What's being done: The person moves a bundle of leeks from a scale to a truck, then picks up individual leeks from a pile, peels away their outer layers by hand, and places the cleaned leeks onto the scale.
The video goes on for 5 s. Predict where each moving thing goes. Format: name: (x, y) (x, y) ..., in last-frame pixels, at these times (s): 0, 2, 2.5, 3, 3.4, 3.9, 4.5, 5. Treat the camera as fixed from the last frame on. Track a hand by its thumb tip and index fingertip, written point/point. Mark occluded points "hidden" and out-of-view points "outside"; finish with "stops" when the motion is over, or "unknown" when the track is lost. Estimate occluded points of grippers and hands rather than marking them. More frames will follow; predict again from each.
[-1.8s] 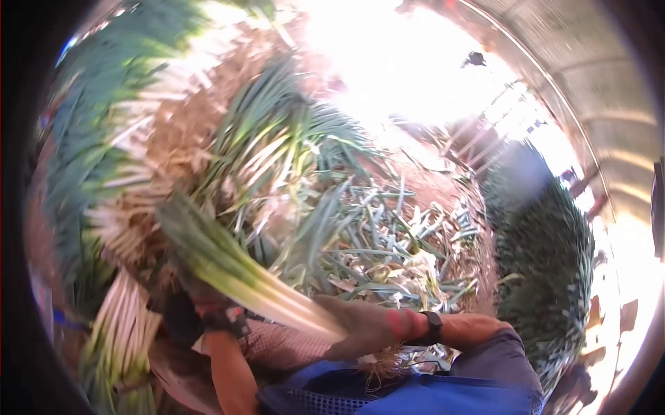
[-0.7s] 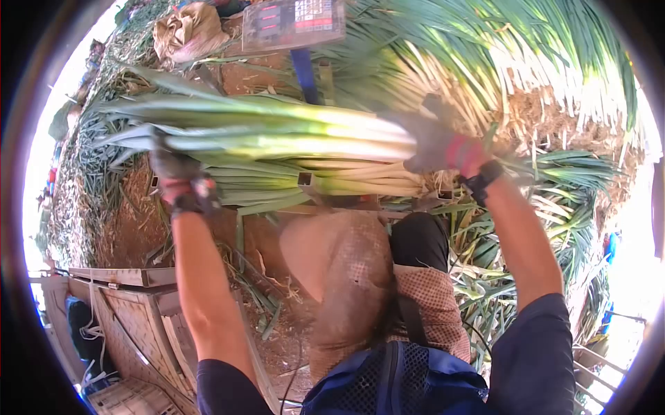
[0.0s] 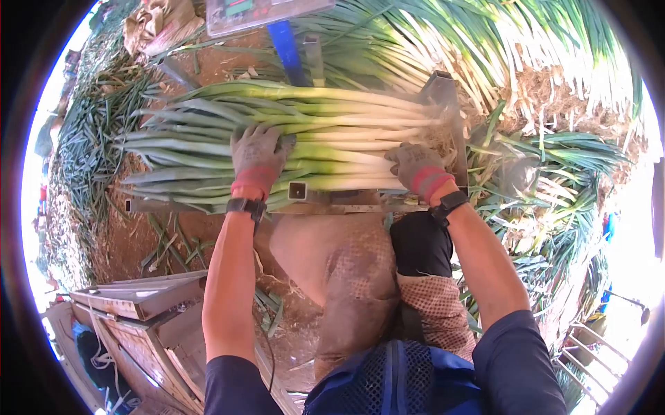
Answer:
bunch of leeks: hidden (568, 224) (600, 248) (570, 186) (511, 172) (485, 168) (493, 172) (478, 162)
left hand: (288, 136)/(276, 133) (239, 153)/(233, 142) (485, 167)/(480, 137) (581, 214)/(577, 194) (520, 163)/(516, 160) (495, 164)/(496, 166) (507, 174)/(503, 172) (494, 165)/(490, 170)
right hand: (395, 165)/(392, 157) (556, 227)/(554, 223) (574, 265)/(578, 255) (557, 257)/(561, 234) (516, 282)/(511, 270) (526, 372)/(525, 373) (515, 299)/(516, 281) (510, 300)/(511, 298)

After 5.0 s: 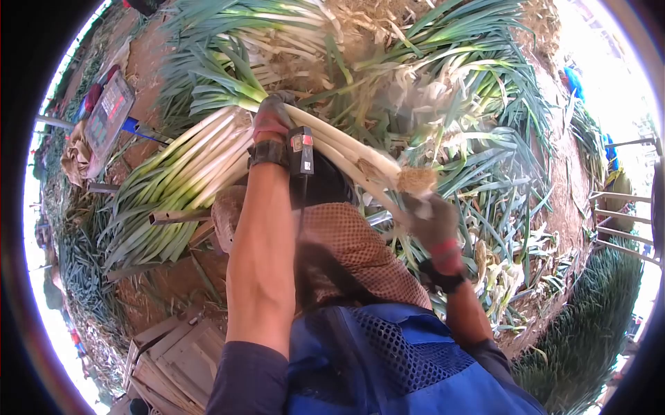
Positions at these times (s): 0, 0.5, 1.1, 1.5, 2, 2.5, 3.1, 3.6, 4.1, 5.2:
bunch of leeks: (272, 109) (266, 113) (270, 111) (275, 111) (262, 108) (269, 112) (158, 101) (94, 295) (88, 269) (172, 196)
left hand: (291, 99)/(295, 104) (285, 107)/(290, 107) (293, 111)/(295, 98) (286, 112)/(285, 97) (285, 101)/(280, 93) (284, 104)/(283, 97) (107, 132)/(124, 93) (93, 333)/(81, 303) (79, 308)/(75, 279) (158, 185)/(158, 201)
right hand: (402, 209)/(414, 206) (503, 274)/(511, 270) (346, 186)/(355, 176) (470, 270)/(476, 265) (329, 144)/(340, 140) (352, 203)/(372, 194) (321, 203)/(311, 160) (158, 236)/(131, 207) (155, 205)/(136, 178) (214, 156)/(209, 147)

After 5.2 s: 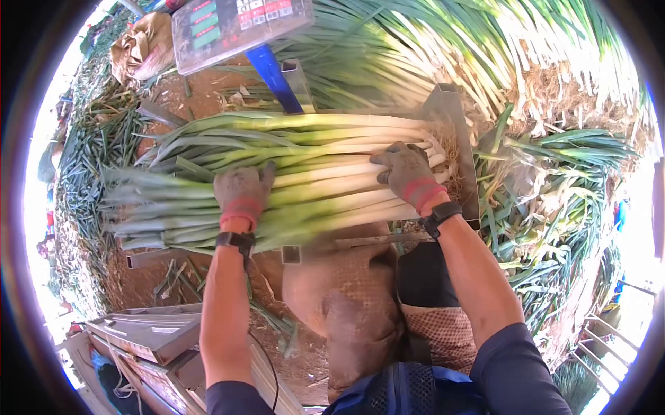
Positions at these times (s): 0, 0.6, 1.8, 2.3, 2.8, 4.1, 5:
bunch of leeks: (291, 197) (317, 205) hidden hidden hidden hidden hidden
bunch of unpeeled leeks: hidden (586, 217) (594, 201) (591, 260) (566, 270) (581, 303) hidden
left hand: (272, 169)/(255, 186) (265, 174)/(251, 171) (240, 221)/(227, 212) (562, 302)/(559, 284) (530, 307)/(526, 301) (539, 320)/(542, 308) (521, 265)/(519, 248)
right hand: (382, 181)/(376, 162) (391, 174)/(388, 167) (583, 219)/(581, 213) (551, 294)/(549, 291) (566, 294)/(552, 299) (589, 264)/(584, 268) (610, 330)/(615, 308)

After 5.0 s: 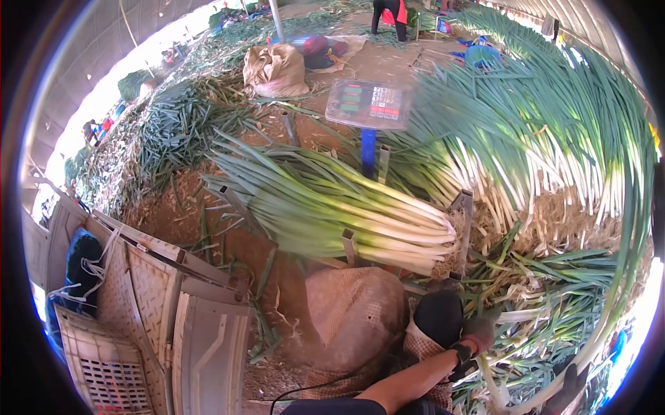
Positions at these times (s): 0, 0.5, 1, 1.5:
bunch of unpeeled leeks: (587, 353) (503, 334) hidden hidden
left hand: (492, 329)/(493, 318) (454, 321)/(464, 301) (229, 344)/(225, 332) (152, 326)/(147, 322)
right hand: (572, 369)/(578, 354) (515, 350)/(514, 354) (471, 298)/(471, 286) (283, 281)/(276, 271)

